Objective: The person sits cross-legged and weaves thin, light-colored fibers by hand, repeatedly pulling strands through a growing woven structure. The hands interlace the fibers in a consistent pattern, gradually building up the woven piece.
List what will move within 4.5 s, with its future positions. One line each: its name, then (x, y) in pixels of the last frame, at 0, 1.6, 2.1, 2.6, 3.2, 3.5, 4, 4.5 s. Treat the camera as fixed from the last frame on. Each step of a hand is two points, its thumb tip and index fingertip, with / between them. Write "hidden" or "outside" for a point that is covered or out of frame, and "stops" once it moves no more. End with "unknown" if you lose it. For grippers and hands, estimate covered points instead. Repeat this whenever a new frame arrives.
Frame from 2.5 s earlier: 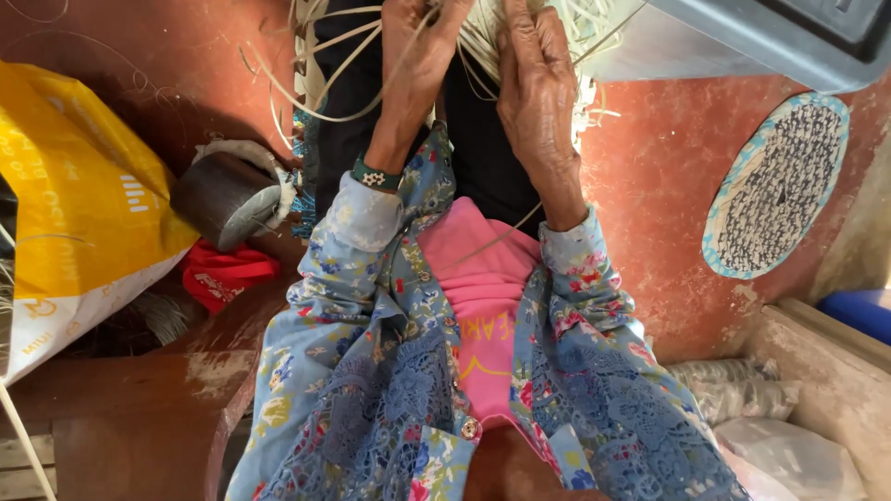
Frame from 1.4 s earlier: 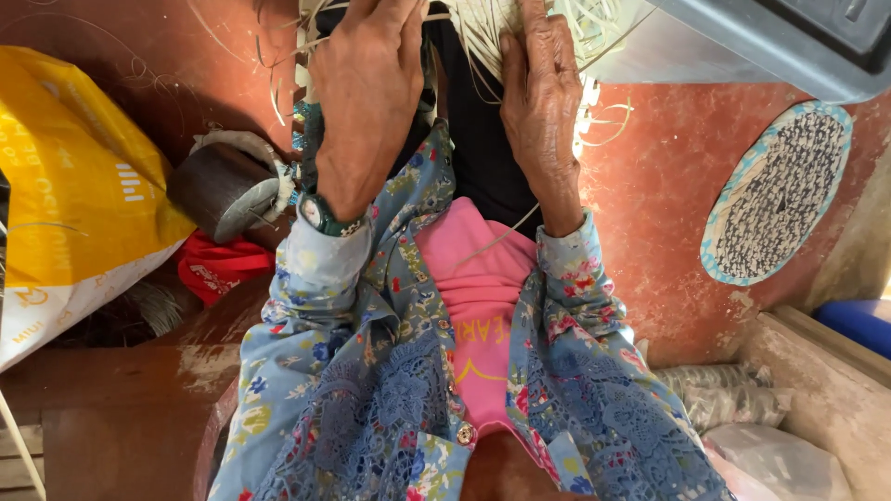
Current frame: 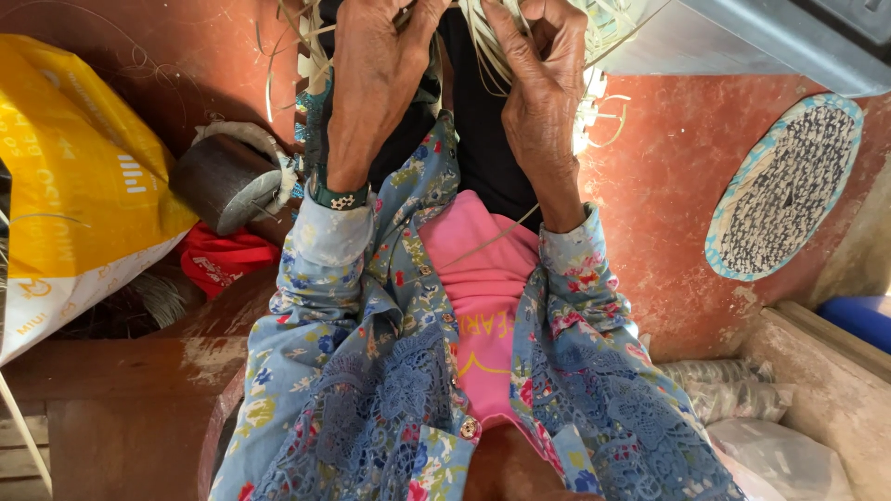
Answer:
pale woven fiber piece with loose strands: (501, 22) (470, 11) (495, 20) (501, 20) (499, 12) (490, 21) (490, 42) (483, 33)
left hand: outside/(426, 23) (439, 22)/(438, 21) (448, 16)/outside (455, 5)/(447, 5) (454, 14)/(443, 41) (447, 11)/(449, 44) (460, 30)/(464, 4) (453, 22)/outside
right hand: (489, 28)/(513, 13) (431, 7)/outside (503, 34)/(482, 73) (496, 60)/(489, 60) (474, 47)/(478, 55) (467, 47)/(466, 48) unknown

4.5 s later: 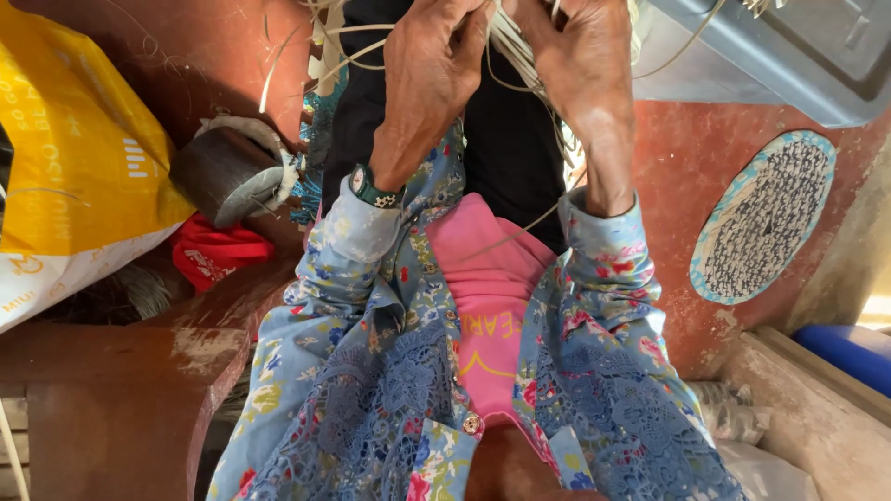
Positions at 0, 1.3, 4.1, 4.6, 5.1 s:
pale woven fiber piece with loose strands: (515, 33) (537, 37) (525, 47) (534, 39) (536, 43)
left hand: (486, 22)/outside (500, 17)/outside (499, 41)/(495, 5) (506, 21)/(511, 16) (503, 11)/(461, 41)
right hand: outside/(528, 10) (569, 28)/(584, 31) unknown

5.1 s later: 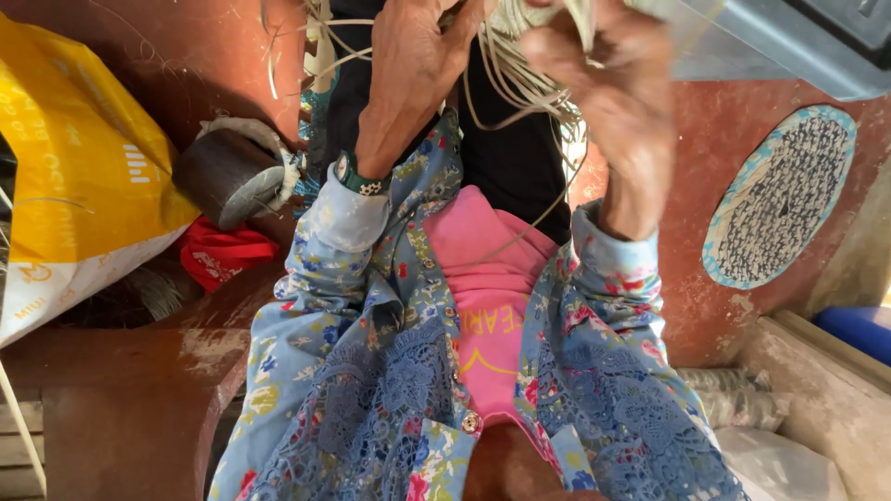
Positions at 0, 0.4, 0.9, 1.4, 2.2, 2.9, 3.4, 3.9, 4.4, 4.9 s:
pale woven fiber piece with loose strands: (518, 28) (517, 26) (517, 25) (523, 26) (522, 38) (511, 19) (526, 19) (536, 30) (527, 15) outside
left hand: outside/(441, 30) (486, 20)/outside (490, 21)/outside (496, 25)/outside (500, 25)/outside (491, 26)/outside (487, 25)/outside outside/(466, 29) (497, 19)/outside (490, 18)/outside
right hand: (529, 35)/(531, 23) (517, 25)/(511, 14) (516, 28)/(522, 36) (504, 29)/(524, 45) unknown

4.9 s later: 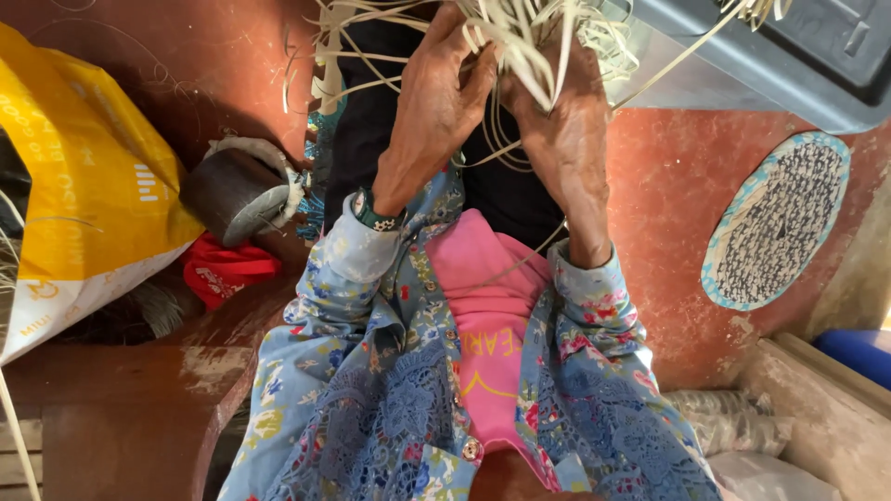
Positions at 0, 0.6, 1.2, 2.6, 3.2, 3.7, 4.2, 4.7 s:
pale woven fiber piece with loose strands: (518, 39) (539, 63) (521, 54) (537, 74) stops
left hand: (498, 60)/(504, 16) (507, 66)/(508, 29) (505, 64)/(506, 27) (511, 70)/(516, 57) (505, 72)/(501, 24) (510, 73)/(507, 23) (507, 76)/(507, 30) (512, 74)/(513, 25)
right hand: (514, 78)/(519, 72) (566, 29)/(657, 85) (514, 37)/outside (502, 123)/(501, 122) (523, 76)/(536, 52) (529, 73)/(538, 73) (564, 61)/(569, 46) (519, 87)/(530, 73)

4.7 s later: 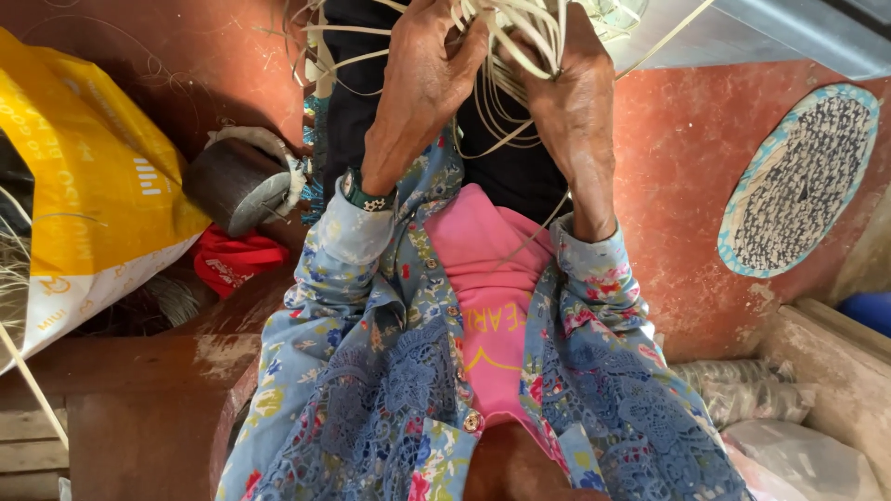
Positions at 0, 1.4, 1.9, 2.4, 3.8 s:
left hand: (489, 35)/outside (486, 33)/outside (485, 32)/(486, 6) (481, 33)/outside (483, 31)/(451, 53)

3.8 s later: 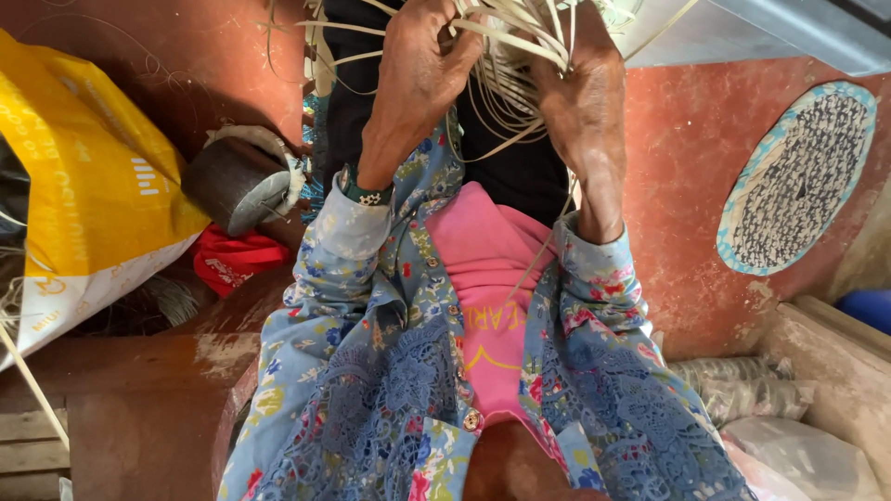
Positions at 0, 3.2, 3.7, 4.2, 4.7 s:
pale woven fiber piece with loose strands: (512, 39) (509, 29) (498, 20) (501, 23) (502, 28)
left hand: (482, 27)/(450, 49) (473, 9)/(446, 20) unknown
right hand: (537, 50)/(518, 38) (431, 138)/(442, 106) (439, 89)/(487, 21) (442, 103)/(490, 38) (449, 131)/(501, 59)

